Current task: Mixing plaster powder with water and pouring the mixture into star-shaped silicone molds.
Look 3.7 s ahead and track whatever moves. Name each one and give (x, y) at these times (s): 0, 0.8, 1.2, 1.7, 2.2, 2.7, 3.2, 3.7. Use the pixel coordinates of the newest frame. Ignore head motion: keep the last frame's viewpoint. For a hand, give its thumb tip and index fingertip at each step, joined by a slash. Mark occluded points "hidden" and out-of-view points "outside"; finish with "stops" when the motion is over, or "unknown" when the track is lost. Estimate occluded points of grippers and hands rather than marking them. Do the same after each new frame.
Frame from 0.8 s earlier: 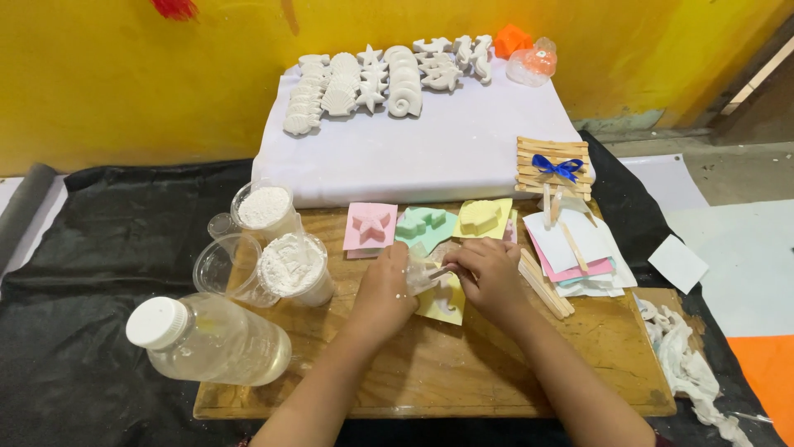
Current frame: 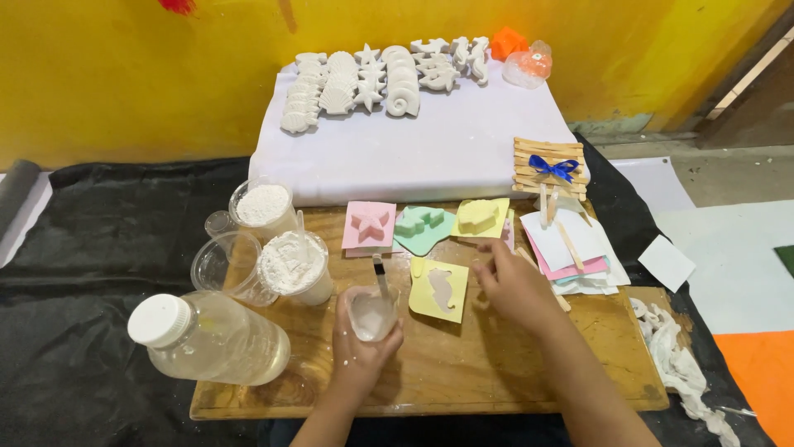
small clear mixing cup with plaster: (371, 312) (368, 326) (390, 320) (408, 303) (419, 293) (411, 300) (378, 334) (378, 340)
yellow seahorse silicone mold: (439, 289) (440, 288) (447, 286) (452, 283) (462, 275) stops
thin stirring tool with black band: (381, 278) (377, 291) (401, 283) (416, 266) (428, 258) (420, 264) hidden hidden
left hand: (403, 322)/(374, 293) (397, 335)/(367, 305) (417, 332)/(391, 298) (436, 318)/(398, 283) (448, 307)/(417, 279) (438, 313)/(407, 280) (400, 347)/(380, 311) (396, 353)/(379, 318)
right hand: (473, 266)/(473, 256) (465, 282)/(464, 264) (474, 276)/(470, 262) (476, 274)/(472, 262) (486, 265)/(483, 253) (485, 252)/(486, 242) (417, 321)/(398, 327) (402, 328)/(390, 338)

